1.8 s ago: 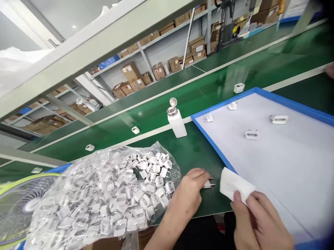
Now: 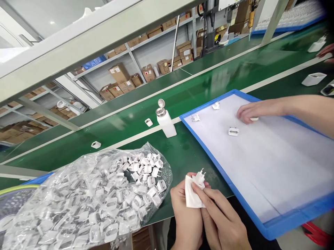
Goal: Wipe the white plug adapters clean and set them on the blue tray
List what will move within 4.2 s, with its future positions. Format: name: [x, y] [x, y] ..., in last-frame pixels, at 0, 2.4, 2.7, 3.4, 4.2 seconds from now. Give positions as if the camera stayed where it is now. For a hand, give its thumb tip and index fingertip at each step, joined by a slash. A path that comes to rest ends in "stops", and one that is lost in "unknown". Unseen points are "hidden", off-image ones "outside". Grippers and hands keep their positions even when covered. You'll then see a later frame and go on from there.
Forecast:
white wiping cloth: [193, 193] hidden [227, 178] [200, 183] [197, 196]
white plug adapter: [199, 179] [242, 125] stops
white plug adapter: hidden [160, 185] [192, 175] [195, 180] [189, 176]
left hand: [204, 178]/[202, 179] [158, 187]/[166, 185] [187, 181]/[192, 169] [189, 179]/[200, 176] [193, 178]/[195, 181]

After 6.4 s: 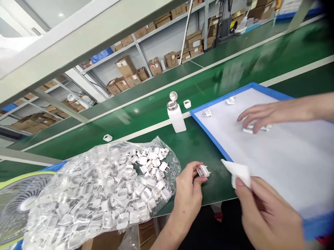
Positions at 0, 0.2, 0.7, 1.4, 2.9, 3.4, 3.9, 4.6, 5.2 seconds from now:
white wiping cloth: hidden [207, 172] [210, 173] [225, 181] hidden hidden hidden [203, 179] [204, 179]
white plug adapter: [203, 172] [202, 177] [204, 177] [208, 188] [212, 175] [265, 165] [261, 171] [255, 178] [255, 178]
white plug adapter: hidden hidden hidden hidden hidden hidden [185, 170] [197, 177] [199, 181]
left hand: [195, 177]/[200, 165] [198, 179]/[209, 172] [197, 179]/[209, 171] [209, 189]/[215, 183] [218, 183]/[216, 180] [212, 155]/[220, 147] [180, 165]/[185, 171] [188, 178]/[201, 171] [189, 183]/[201, 171]

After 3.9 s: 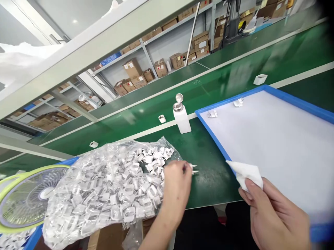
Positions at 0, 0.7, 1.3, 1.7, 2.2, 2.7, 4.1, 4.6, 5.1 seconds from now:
white wiping cloth: hidden [208, 179] [209, 179] [214, 178] [211, 189] [232, 186] hidden [231, 174] [214, 181]
white plug adapter: [269, 174] [262, 181] stops
white plug adapter: [190, 169] [203, 176] [204, 180] [209, 188] [200, 176] [214, 182] [236, 122] stops
white plug adapter: hidden hidden hidden hidden hidden hidden [170, 151] [209, 174] [206, 176]
left hand: [185, 164]/[190, 170] [193, 178]/[206, 171] [194, 182]/[207, 171] [196, 185]/[212, 182] [209, 183]/[209, 180] [219, 193]/[216, 193] [169, 153]/[173, 153] [205, 179]/[214, 167] [206, 180]/[209, 170]

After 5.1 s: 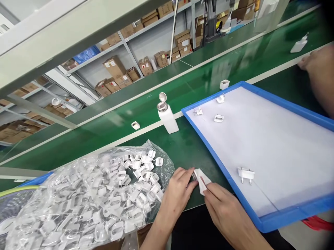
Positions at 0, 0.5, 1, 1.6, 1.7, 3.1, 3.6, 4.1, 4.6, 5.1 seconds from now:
white wiping cloth: [202, 181] [200, 177] [198, 176] [207, 190] [206, 191] [277, 179] [241, 184] [216, 187] [197, 190] [195, 175]
white plug adapter: [195, 176] [195, 179] [196, 180] [194, 177] [195, 178] [228, 138] [217, 138] stops
white plug adapter: hidden hidden hidden hidden hidden hidden [150, 157] [195, 174] [194, 177] [191, 177]
left hand: [195, 181]/[197, 169] [191, 182]/[199, 168] [188, 184]/[202, 177] [201, 182]/[204, 185] [203, 184]/[205, 190] [230, 147]/[229, 135] [161, 168]/[169, 163] [192, 180]/[197, 169] [185, 180]/[196, 170] [188, 178]/[198, 169]
right hand: [205, 192]/[200, 200] [203, 188]/[196, 187] [205, 185]/[199, 190] [210, 205]/[197, 205] [211, 205]/[199, 209] [266, 193]/[272, 190] unknown

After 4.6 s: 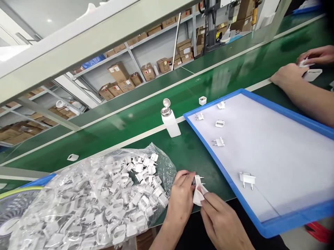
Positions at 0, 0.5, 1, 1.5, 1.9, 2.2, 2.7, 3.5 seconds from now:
white wiping cloth: [199, 193] [198, 177] [242, 178] [216, 196] [208, 197] [232, 199] [216, 197] [207, 205]
white plug adapter: [197, 181] [193, 180] [200, 190] [201, 194] [199, 189] [206, 196] [202, 193] [205, 190]
left hand: [188, 183]/[198, 173] [191, 181]/[200, 172] [205, 199]/[203, 183] [216, 205]/[213, 192] [209, 201]/[206, 195] [208, 202]/[211, 194] [203, 195]/[207, 194] [206, 198]/[204, 203]
right hand: [204, 198]/[197, 201] [202, 193]/[194, 182] [236, 195]/[233, 204] [215, 216]/[203, 207] [223, 211]/[212, 212] [236, 213]/[229, 209] [223, 208]/[214, 207] [222, 215]/[205, 199]

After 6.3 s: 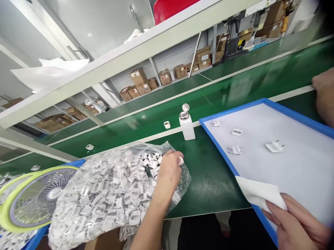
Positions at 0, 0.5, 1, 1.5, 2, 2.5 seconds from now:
white wiping cloth: hidden [239, 183] [224, 179] [217, 188] [214, 192] [226, 188]
white plug adapter: [180, 160] [211, 177] [212, 183] [211, 184] [210, 183] [217, 186]
left hand: [178, 162]/[187, 161] [206, 170]/[207, 161] [205, 187]/[216, 177] [204, 184]/[216, 177] [205, 183]/[214, 178] [226, 191]/[226, 186]

